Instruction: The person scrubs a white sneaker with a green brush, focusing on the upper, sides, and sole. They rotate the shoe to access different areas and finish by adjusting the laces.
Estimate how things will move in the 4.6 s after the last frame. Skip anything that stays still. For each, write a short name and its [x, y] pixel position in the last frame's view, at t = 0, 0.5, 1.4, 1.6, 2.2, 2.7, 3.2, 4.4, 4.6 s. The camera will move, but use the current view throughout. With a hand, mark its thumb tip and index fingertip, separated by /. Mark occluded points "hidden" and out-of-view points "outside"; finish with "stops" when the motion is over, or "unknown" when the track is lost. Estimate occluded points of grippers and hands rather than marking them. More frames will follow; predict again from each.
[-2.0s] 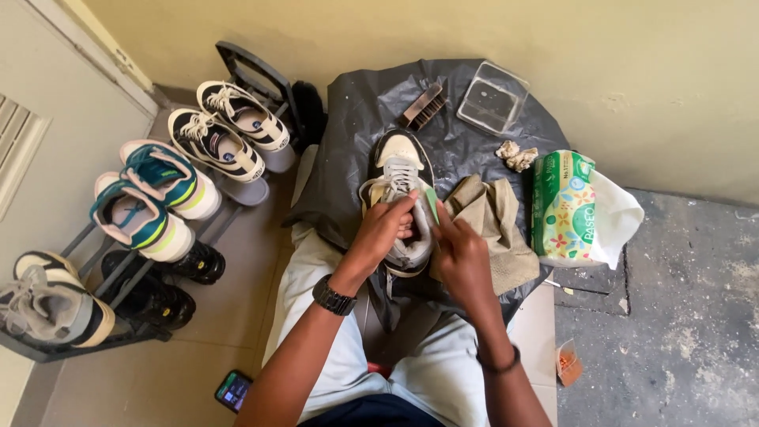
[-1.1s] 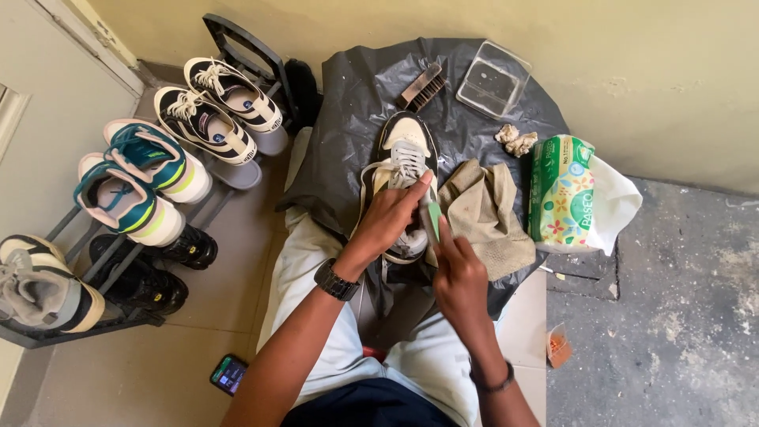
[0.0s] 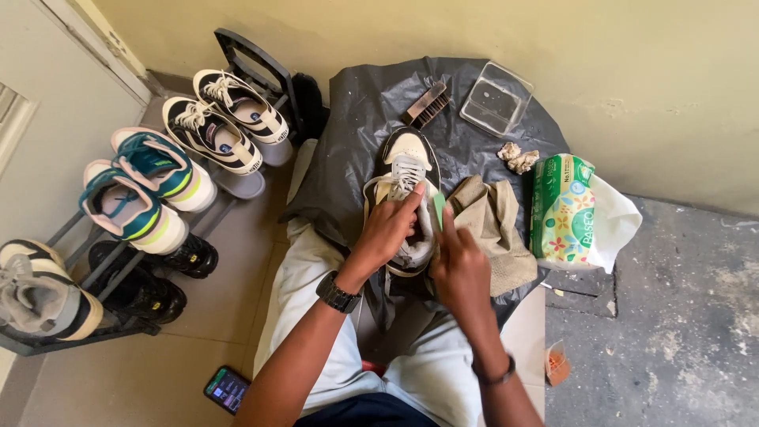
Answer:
white and black sneaker with grey laces: [407, 198] [405, 201] [408, 208] [407, 208] [409, 205] [410, 211] [425, 210] [411, 236] [409, 236]
green brush: [441, 216] [431, 182] [503, 123] [474, 157] [475, 174] stops
left hand: [422, 192]/[417, 234] [420, 194]/[420, 226] [408, 216]/[412, 212] [393, 212]/[379, 174] [395, 213]/[384, 191] [397, 221]/[389, 194] [405, 237]/[401, 199] [400, 248]/[384, 218] [402, 246]/[387, 214]
right hand: [439, 236]/[442, 207] [433, 201]/[428, 180] [498, 140]/[498, 130] [475, 173]/[479, 154] [417, 227]/[437, 208] [433, 227]/[439, 211] [456, 245]/[461, 220] [423, 228]/[421, 220] [415, 227]/[411, 217]

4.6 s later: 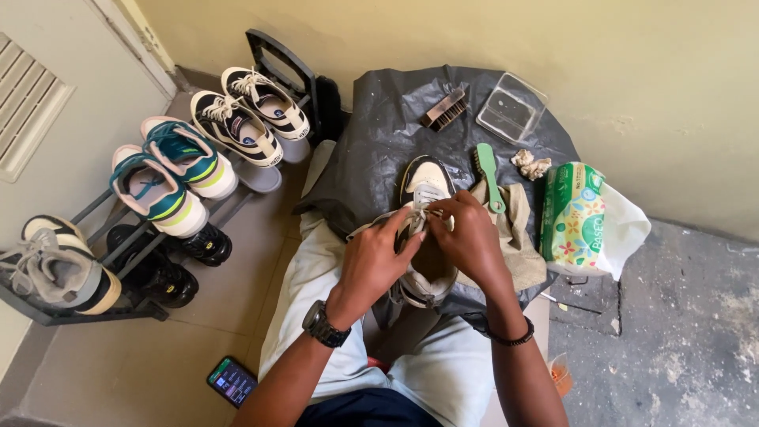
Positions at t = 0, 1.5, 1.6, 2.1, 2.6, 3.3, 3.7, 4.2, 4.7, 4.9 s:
left hand: [420, 237]/[406, 206] [418, 221]/[420, 198] [424, 234]/[428, 199] [411, 229]/[415, 197] [405, 208]/[413, 190] [409, 217]/[412, 203] [410, 217]/[412, 199] [406, 217]/[418, 196] [408, 217]/[425, 196] [418, 222]/[439, 202]
right hand: [432, 221]/[428, 212] [514, 263]/[527, 247] [455, 248]/[472, 221] [459, 232]/[456, 209] [463, 233]/[458, 213] [454, 234]/[457, 213] [454, 231]/[459, 208] [457, 229]/[439, 214] [460, 237]/[463, 219] [456, 238]/[451, 218]

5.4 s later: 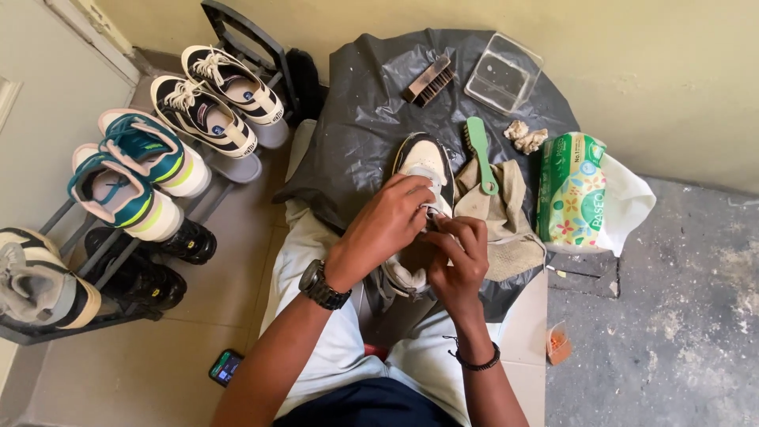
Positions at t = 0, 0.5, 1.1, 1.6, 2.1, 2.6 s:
left hand: [423, 209]/[433, 204] [421, 213]/[429, 202] [415, 214]/[421, 193] [415, 214]/[418, 191] [407, 227]/[404, 196] [395, 237]/[385, 209]
right hand: [442, 230]/[421, 239] [431, 232]/[424, 259] [448, 218]/[440, 213] [431, 213]/[431, 211] [468, 207]/[452, 192] [499, 229]/[494, 225]

